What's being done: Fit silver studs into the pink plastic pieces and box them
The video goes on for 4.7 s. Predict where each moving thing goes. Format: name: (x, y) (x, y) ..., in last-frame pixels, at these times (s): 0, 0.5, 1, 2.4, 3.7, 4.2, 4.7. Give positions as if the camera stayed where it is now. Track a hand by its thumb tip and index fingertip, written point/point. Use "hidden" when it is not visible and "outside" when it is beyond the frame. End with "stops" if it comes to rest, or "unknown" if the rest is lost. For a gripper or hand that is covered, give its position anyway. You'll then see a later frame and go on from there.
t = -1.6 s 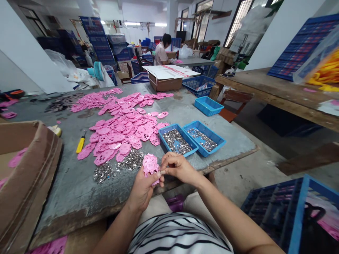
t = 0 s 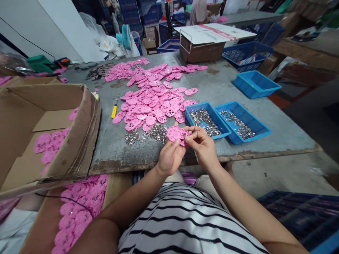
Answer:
pink plastic piece: (177, 135) (164, 137) (151, 140) (168, 138) (174, 136) stops
left hand: (182, 137)/(179, 121) (164, 137)/(164, 127) (150, 140)/(152, 133) (180, 141)/(172, 136) (172, 137)/(173, 123) (172, 134)/(172, 124) (180, 140)/(175, 128)
right hand: (185, 137)/(188, 142) (182, 135)/(181, 134) (183, 133)/(180, 132) (179, 140)/(182, 142) (180, 140)/(183, 145) (179, 140)/(182, 145) (209, 123)/(212, 125)

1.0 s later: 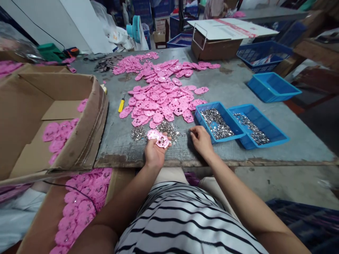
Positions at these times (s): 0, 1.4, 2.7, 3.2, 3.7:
pink plastic piece: (158, 138) (177, 137) (185, 137) stops
left hand: (158, 138)/(159, 131) (190, 141)/(180, 136) (184, 138)/(184, 122) (183, 135)/(182, 124) (191, 141)/(186, 128)
right hand: (191, 133)/(188, 132) (190, 141)/(191, 143) (191, 141)/(193, 147) (190, 141)/(192, 146) (224, 125)/(225, 128)

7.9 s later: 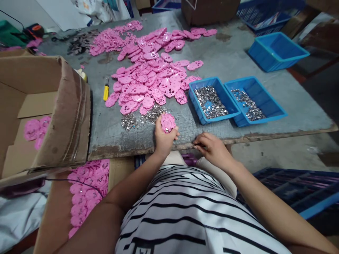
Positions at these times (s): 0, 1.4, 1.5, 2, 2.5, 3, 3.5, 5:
pink plastic piece: (168, 123) (176, 127) (176, 127) (179, 128) (184, 131) (186, 132) (186, 130) (99, 177)
left hand: (177, 127)/(165, 114) (189, 135)/(176, 121) (189, 135)/(176, 121) (189, 136)/(175, 119) (183, 134)/(182, 114) (186, 133)/(184, 114) (189, 135)/(186, 115) (99, 177)/(98, 174)
right hand: (196, 144)/(194, 146) (192, 134)/(190, 133) (191, 134)/(191, 134) (188, 133)/(191, 138) (190, 132)/(191, 136) (189, 133)/(193, 137) (189, 131)/(190, 134) (180, 132)/(181, 130)

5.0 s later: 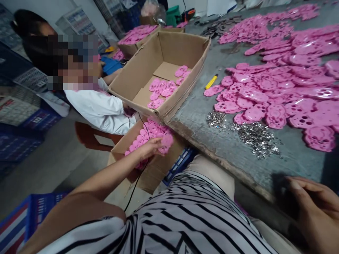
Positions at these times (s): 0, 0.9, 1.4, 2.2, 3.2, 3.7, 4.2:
pink plastic piece: (319, 138) (319, 138) (319, 139) (267, 157) (261, 155) (271, 164) (291, 167)
left hand: (167, 144)/(165, 141) (160, 139)/(157, 139) unknown
right hand: (287, 182)/(287, 180) (287, 180)/(285, 183) (301, 147)/(321, 136) (277, 173)/(288, 157) (299, 170)/(298, 171) (318, 181)/(317, 180) (333, 191)/(322, 189)

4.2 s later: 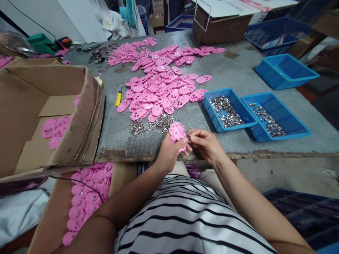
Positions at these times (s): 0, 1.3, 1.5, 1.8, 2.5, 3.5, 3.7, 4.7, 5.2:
pink plastic piece: (178, 135) (177, 135) (178, 136) (178, 137) (179, 137) (181, 142) (181, 143) (183, 147) (180, 147)
left hand: (191, 138)/(182, 134) (182, 141)/(179, 123) (183, 144)/(183, 127) (183, 146)/(183, 128) (185, 147)/(184, 128) (184, 148)/(178, 133) (184, 145)/(180, 134) (195, 146)/(180, 135) (192, 145)/(179, 137)
right hand: (190, 138)/(192, 138) (185, 138)/(187, 143) (184, 138)/(186, 144) (184, 139)/(185, 143) (185, 140)/(187, 144) (225, 115)/(223, 112) (224, 117)/(221, 117) (189, 151)/(189, 149) (183, 150)/(187, 150)

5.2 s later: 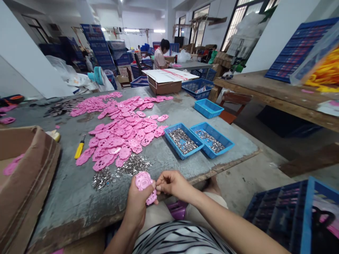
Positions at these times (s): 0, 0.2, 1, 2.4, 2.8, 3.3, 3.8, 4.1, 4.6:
pink plastic piece: (146, 187) (147, 189) (149, 180) (151, 182) stops
left hand: (158, 181)/(147, 176) (158, 183)/(149, 177) (132, 168)/(149, 165) (159, 183)/(151, 172) stops
right hand: (151, 189)/(157, 187) (158, 188)/(157, 191) (156, 177)/(160, 182) (184, 145)/(183, 145) (183, 147)/(183, 145) (183, 141)/(182, 142) stops

